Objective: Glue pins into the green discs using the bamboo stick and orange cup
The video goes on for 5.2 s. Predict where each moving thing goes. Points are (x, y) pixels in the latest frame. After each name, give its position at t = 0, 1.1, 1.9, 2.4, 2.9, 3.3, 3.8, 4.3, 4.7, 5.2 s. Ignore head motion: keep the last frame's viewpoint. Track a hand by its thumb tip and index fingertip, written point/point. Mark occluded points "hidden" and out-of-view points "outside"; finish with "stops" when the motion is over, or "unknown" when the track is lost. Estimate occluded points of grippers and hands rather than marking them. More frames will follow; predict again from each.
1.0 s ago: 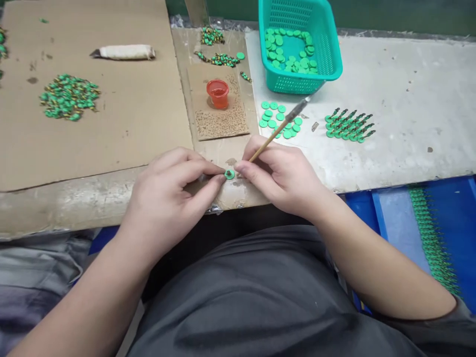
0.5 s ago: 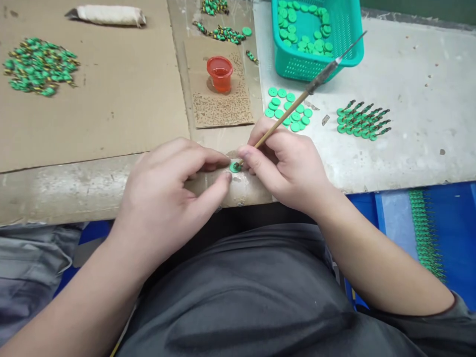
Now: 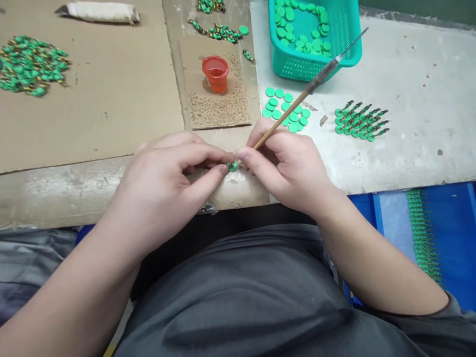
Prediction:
bamboo glue stick: (305, 94) (268, 106) (333, 141) (341, 165) (373, 179) (367, 142) (336, 132) (324, 128) (316, 140) (385, 154)
green disc with attached pin: (233, 166) (230, 168) (242, 161) (257, 152) (291, 160) (285, 164) (289, 169) (287, 170) (289, 170) (310, 161)
left hand: (221, 165)/(233, 163) (223, 163)/(228, 172) (230, 160)/(229, 164) (281, 95)/(244, 142) (286, 154)/(284, 160) (281, 172)/(282, 164) (281, 166)/(276, 172) (282, 166)/(274, 171) (282, 167)/(284, 165) (344, 139)/(289, 154)
right hand: (233, 148)/(246, 167) (215, 160)/(230, 171) (283, 155)/(287, 170) (296, 178)/(299, 197) (337, 179)/(334, 194) (320, 156)/(316, 172) (296, 157)/(291, 172) (295, 157)/(288, 169) (292, 158)/(286, 170) (336, 158)/(331, 172)

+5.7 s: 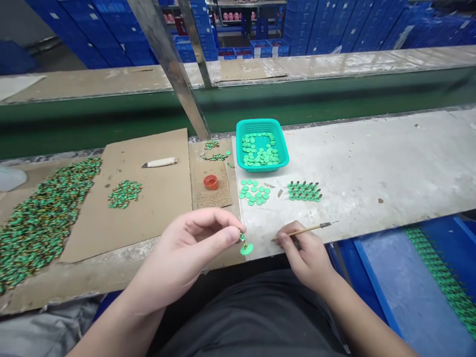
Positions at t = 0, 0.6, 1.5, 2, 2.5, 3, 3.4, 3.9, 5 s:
bamboo glue stick: (305, 230) (303, 229) (251, 199) (246, 196) (228, 200) (302, 210) (294, 217) (291, 220) (289, 220)
green disc with attached pin: (245, 245) (247, 237) (237, 238) (237, 240) (236, 239) (236, 238) (236, 245) (235, 250) (227, 250)
left hand: (253, 231)/(241, 237) (244, 231)/(240, 237) (233, 237)/(234, 236) (235, 237)/(234, 236) (234, 236)/(236, 237) (235, 241)/(237, 234) (239, 235)/(232, 236) (240, 237)/(230, 242) (237, 231)/(220, 246)
right hand: (280, 233)/(277, 243) (281, 232)/(277, 241) (232, 232)/(241, 240) (229, 233)/(235, 241) (228, 232)/(232, 239) (265, 228)/(272, 235) (266, 230)/(269, 238) (265, 230)/(267, 240) (264, 231)/(266, 242)

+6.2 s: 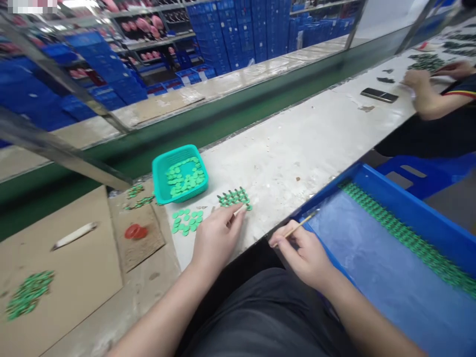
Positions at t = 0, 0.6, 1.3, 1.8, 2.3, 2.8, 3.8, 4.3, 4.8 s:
bamboo glue stick: (299, 225) (291, 221) (123, 237) (105, 207) (103, 218) (103, 216) (126, 271) (120, 273) (87, 219)
green disc: hidden hidden (133, 299) (125, 299) (158, 289) (155, 289) (156, 281) (153, 282) (144, 286)
left hand: (238, 213)/(240, 210) (208, 216)/(201, 209) (124, 307)/(138, 293) (106, 315)/(135, 301) (138, 332)/(158, 307) (133, 333)/(154, 309) (148, 322)/(157, 298) (143, 323)/(155, 297) (134, 317)/(150, 295)
right hand: (276, 236)/(275, 244) (289, 232)/(282, 226) (113, 245)/(126, 253) (91, 225)/(118, 225) (90, 238)/(122, 238) (91, 235)/(121, 237) (114, 291)/(124, 299) (110, 289)/(122, 298) (85, 238)/(105, 243)

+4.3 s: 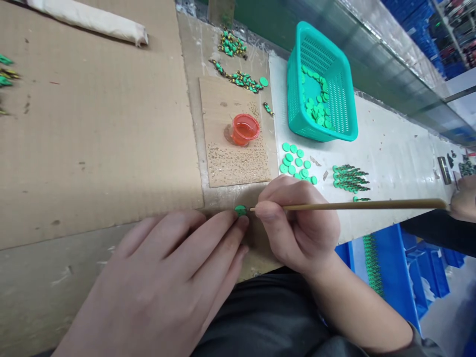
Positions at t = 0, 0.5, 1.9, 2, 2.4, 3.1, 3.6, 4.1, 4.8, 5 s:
bamboo glue stick: (344, 206) (393, 23) (325, 129) (353, 135) (335, 211) (349, 217) (330, 209) (387, 221) (325, 259) (266, 226)
green disc: (241, 210) (239, 211) (241, 210) (241, 210) (242, 210) (242, 210) (241, 210) (242, 211) (260, 225) (240, 224)
left hand: (231, 261)/(247, 233) (233, 252)/(245, 229) (234, 251)/(247, 228) (233, 251)/(245, 228) (232, 257)/(243, 237) (231, 255)/(244, 237) (229, 256)/(243, 238) (233, 254)/(243, 236) (236, 253)/(244, 243) (197, 298)/(218, 295)
right hand: (258, 206)/(267, 231) (277, 59)/(288, 112) (271, 134)/(281, 165) (282, 143)/(288, 173) (257, 213)/(271, 231) (266, 212)/(271, 232) (254, 210)/(267, 228) (294, 214)/(288, 226) (292, 230)/(275, 228) (252, 228)/(244, 235)

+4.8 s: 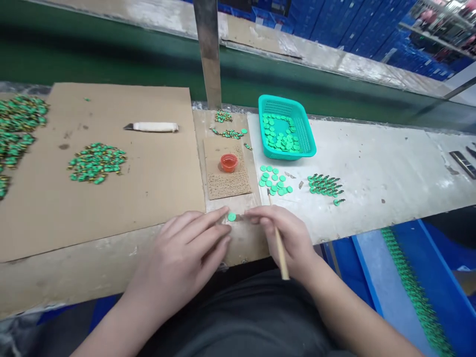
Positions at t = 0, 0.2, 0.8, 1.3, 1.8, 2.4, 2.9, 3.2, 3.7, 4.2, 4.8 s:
bamboo glue stick: (278, 238) (241, 221) (253, 233) (255, 254) (270, 215) (281, 201) (280, 203) (279, 207) (279, 191) (261, 182) (228, 185)
green disc: (232, 217) (222, 219) (227, 229) (230, 224) (231, 219) stops
green and gold pin: hidden hidden hidden (180, 243) (219, 229) (231, 216) (233, 216) (234, 217) (235, 219) stops
left hand: (220, 238)/(226, 233) (193, 257)/(205, 256) outside (168, 242)/(170, 237) (215, 228)/(215, 230) (224, 216)/(229, 218) (227, 216)/(232, 219) (231, 219)/(233, 221) (232, 221)/(234, 224) (230, 219)/(232, 223) (230, 220)/(231, 226)
right hand: (255, 220)/(242, 219) (232, 223)/(226, 227) (233, 231)/(234, 236) (214, 249)/(211, 246) (266, 226)/(251, 193) (265, 211)/(264, 215) (266, 212)/(263, 219) (266, 214)/(262, 222) (257, 213)/(252, 217) (232, 215)/(231, 216) (229, 215)/(228, 225)

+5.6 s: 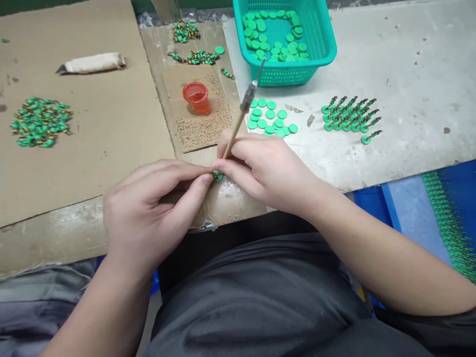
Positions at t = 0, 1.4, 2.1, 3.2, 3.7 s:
bamboo glue stick: (242, 114) (311, 183) (404, 203) (422, 135) (232, 174)
green disc: (218, 177) (198, 236) (357, 134) (351, 135) (351, 135)
green and gold pin: (216, 174) (179, 220) (362, 125) (355, 128) (355, 128)
right hand: (205, 164)/(219, 177) (273, 193)/(271, 207) (377, 204)/(364, 215) (388, 145)/(373, 166) (236, 211)/(260, 234)

